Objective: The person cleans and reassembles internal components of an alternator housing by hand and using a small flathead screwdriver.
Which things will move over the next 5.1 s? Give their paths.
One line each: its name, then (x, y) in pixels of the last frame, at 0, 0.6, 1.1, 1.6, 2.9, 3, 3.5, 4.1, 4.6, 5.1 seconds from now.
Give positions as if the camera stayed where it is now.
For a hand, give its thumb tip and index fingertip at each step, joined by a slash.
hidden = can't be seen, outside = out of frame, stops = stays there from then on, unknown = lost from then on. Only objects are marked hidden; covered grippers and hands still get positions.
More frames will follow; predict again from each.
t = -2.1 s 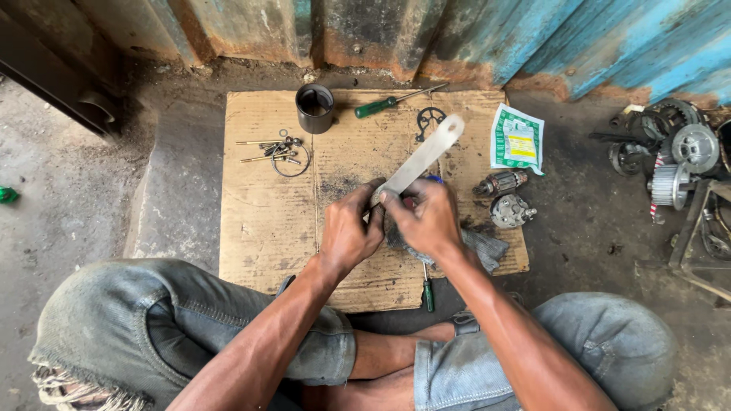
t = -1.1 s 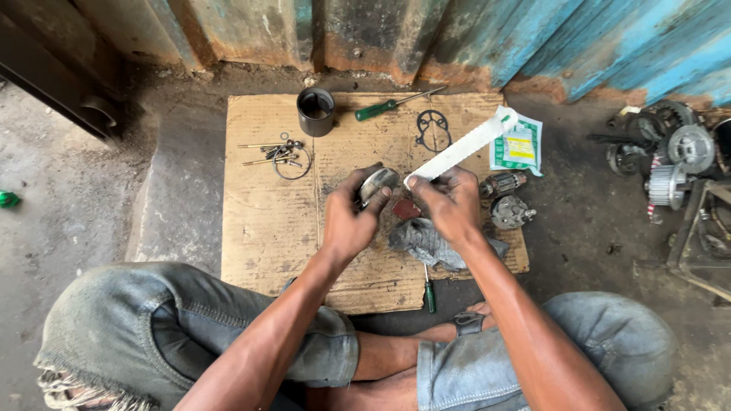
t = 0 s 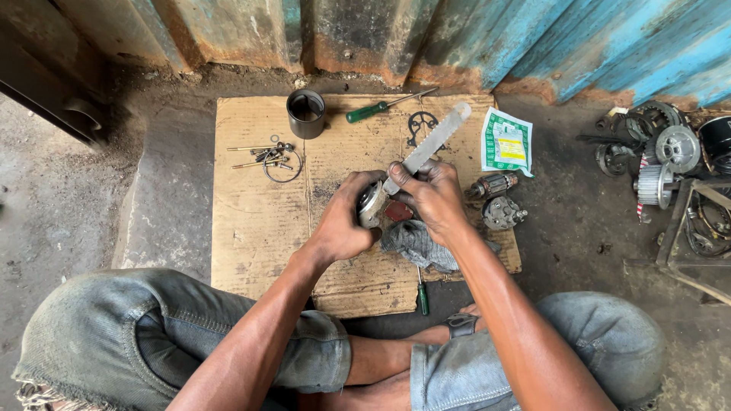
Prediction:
flat metal saw blade: (427, 148) (430, 153) (422, 147) (417, 141) (424, 138) (409, 149) (410, 149) (419, 142) (406, 150) (409, 151)
right hand: (394, 169)/(393, 171) (389, 179)/(392, 177) (387, 178)/(399, 172) (384, 175)/(384, 174) (388, 170)/(385, 174) (382, 174)/(381, 178) (381, 170)/(396, 166) (387, 173)/(384, 172) (372, 187)/(377, 186) (372, 187)/(379, 184)

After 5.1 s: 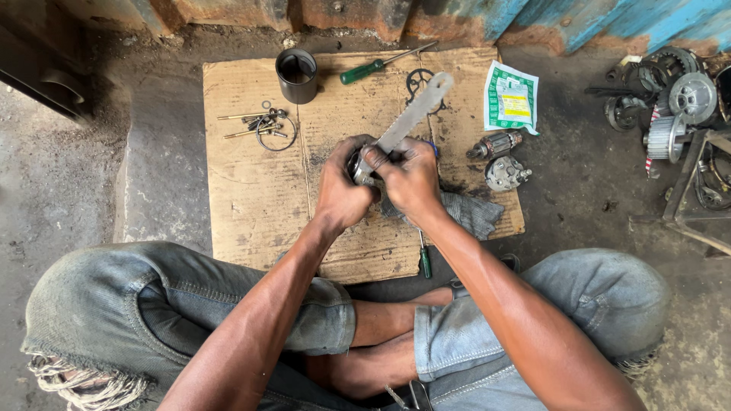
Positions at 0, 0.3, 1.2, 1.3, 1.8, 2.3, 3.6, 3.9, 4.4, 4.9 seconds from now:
flat metal saw blade: (408, 120) (429, 117) (432, 117) (420, 119) (427, 120) (424, 117) (419, 104) (430, 112) (416, 111) (435, 103)
round metal housing cover: (361, 167) (365, 169) (370, 178) (367, 176) (368, 177) (368, 180) (366, 171) (366, 170) (370, 175) (372, 169)
left hand: (372, 193)/(371, 147) (374, 198)/(375, 151) (372, 206)/(378, 154) (373, 205)/(379, 155) (376, 205)/(377, 152) (372, 203)/(379, 155) (394, 204)/(380, 143) (380, 201)/(377, 149) (382, 199)/(380, 151) (388, 195)/(379, 144)
right hand: (370, 158)/(378, 156) (380, 153)/(381, 151) (387, 146)/(389, 147) (387, 145)/(389, 145) (384, 143)/(384, 147) (382, 146)/(382, 146) (392, 136)/(379, 140) (389, 132)/(386, 135) (378, 148)/(375, 148) (391, 133)/(390, 132)

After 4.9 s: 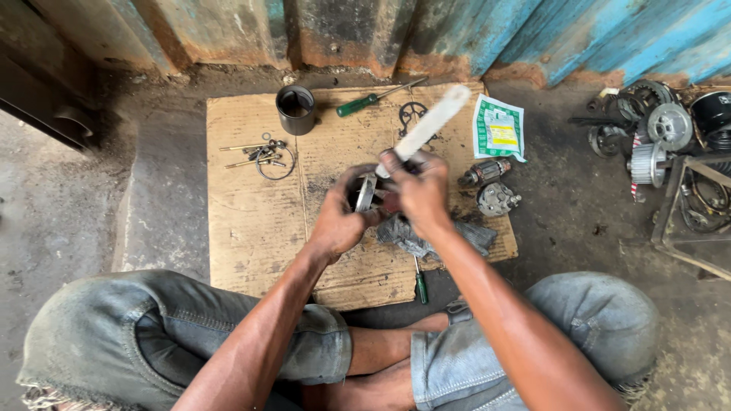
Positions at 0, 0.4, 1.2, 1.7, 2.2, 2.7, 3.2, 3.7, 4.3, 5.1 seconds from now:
flat metal saw blade: (424, 130) (422, 129) (398, 142) (391, 145) (388, 140) (385, 146) (391, 140) (386, 142) (393, 138) (385, 146)
round metal housing cover: (365, 194) (357, 193) (356, 207) stops
left hand: (382, 219)/(372, 170) (388, 215)/(370, 175) (359, 227)/(362, 182) (359, 224)/(364, 180) (359, 220)/(365, 189) (359, 218)/(367, 193) (361, 224)/(368, 191) (363, 220)/(372, 193) stops
right hand: (383, 159)/(382, 158) (391, 153)/(381, 156) (369, 179)/(370, 177) (362, 184)/(375, 171) (361, 183)/(381, 168) (359, 191)/(370, 183) (365, 178)/(381, 169) (364, 186)/(364, 181) stops

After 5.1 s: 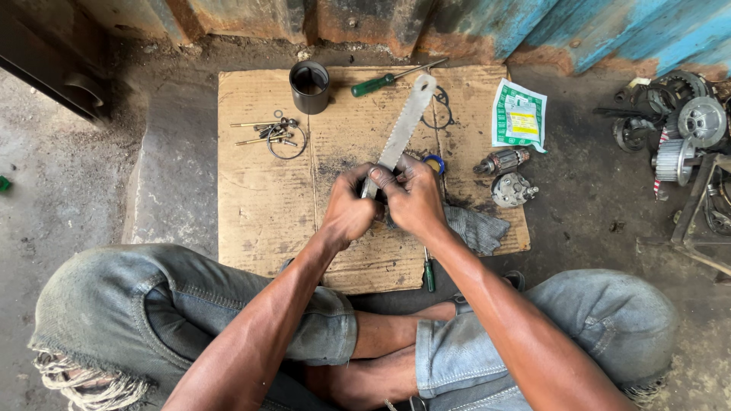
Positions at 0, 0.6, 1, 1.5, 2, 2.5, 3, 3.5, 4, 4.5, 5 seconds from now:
flat metal saw blade: (402, 131) (400, 133) (400, 137) (402, 136) (427, 127) (416, 130) (425, 123) (383, 194) (356, 186) stops
round metal housing cover: (369, 187) (365, 182) (369, 189) (366, 187) (368, 185) (365, 182) (366, 182) (337, 163) (351, 170) (387, 209) (382, 212)
grey cloth rag: (472, 228) (472, 228) (472, 228) (472, 228) (472, 228) (472, 228) (472, 228) (472, 228) (449, 239) (422, 197) (412, 206)
left hand: (373, 203)/(388, 177) (377, 201)/(382, 183) (374, 207)/(385, 181) (373, 203)/(383, 186) (378, 206)/(381, 177) (373, 202)/(380, 181) (374, 203)/(380, 172) (349, 183)/(335, 144) (367, 190)/(354, 151) (391, 234)/(392, 199) (383, 234)/(389, 193)
right hand: (373, 171)/(379, 168) (372, 179)/(374, 175) (376, 181)/(377, 176) (376, 174)/(382, 168) (383, 172)/(382, 166) (384, 173)/(384, 166) (383, 166)/(381, 157) (401, 225)/(409, 207) (429, 224)/(432, 188) (404, 152)/(397, 138) (389, 170)/(377, 138)

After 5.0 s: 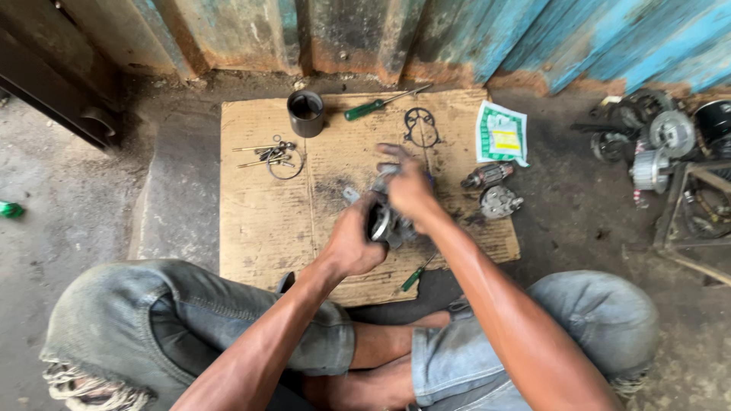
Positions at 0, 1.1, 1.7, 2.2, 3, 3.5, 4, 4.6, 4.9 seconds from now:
flat metal saw blade: (353, 198) (353, 198) (366, 224) (398, 165) (389, 149) (396, 150) (394, 148) (399, 143) (396, 140)
round metal housing cover: (379, 221) (345, 184) (343, 188) (339, 189) (363, 202) (362, 202) (360, 199) (362, 204) (364, 205)
grey cloth rag: (395, 200) (457, 216) stops
left hand: (380, 242)/(385, 204) (363, 203)/(354, 169) (366, 199)/(356, 170) (365, 209)/(351, 175) (367, 215)/(373, 185) (372, 208)/(375, 190) (374, 205)/(377, 194) (375, 214)/(380, 194) (378, 216)/(379, 198)
right hand: (385, 182)/(372, 153) (402, 232)/(404, 233) (392, 246)/(395, 239) (396, 205)/(390, 180) (365, 189)/(370, 180) (369, 188)/(391, 177) (369, 193)/(378, 184) (373, 186)/(377, 180) (375, 187)/(387, 177)

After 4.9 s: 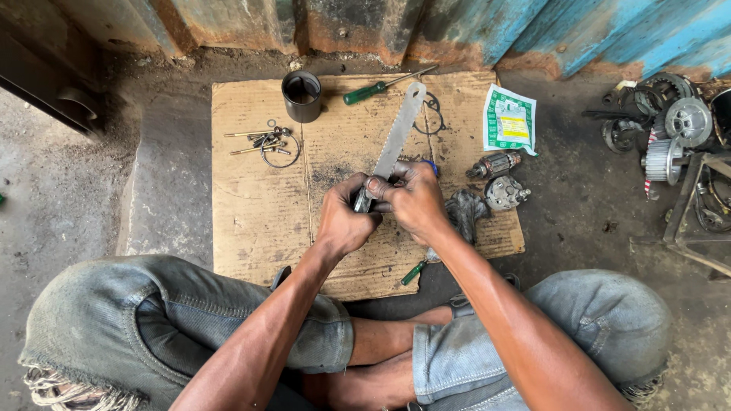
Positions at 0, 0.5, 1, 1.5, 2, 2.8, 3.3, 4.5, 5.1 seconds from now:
flat metal saw blade: (399, 134) (407, 138) (395, 142) (399, 142) (400, 143) (408, 141) (427, 135) (388, 168) (378, 167)
round metal housing cover: (362, 201) (365, 204) (359, 193) (361, 200) (363, 198) (362, 195) (364, 191) (355, 205) (380, 218)
left hand: (377, 213)/(378, 193) (375, 215)/(380, 194) (376, 200)/(376, 190) (373, 213)/(379, 184) (375, 207)/(380, 186) (374, 208)/(376, 194) (373, 217)/(372, 184) (359, 173)/(361, 169) (397, 205)/(378, 160)
right hand: (375, 182)/(387, 171) (373, 179)/(375, 178) (368, 187)/(367, 178) (372, 183)/(370, 178) (374, 186)/(377, 182) (373, 181)/(374, 181) (389, 170)/(388, 165) (375, 175)/(365, 183) (379, 182)/(371, 197)

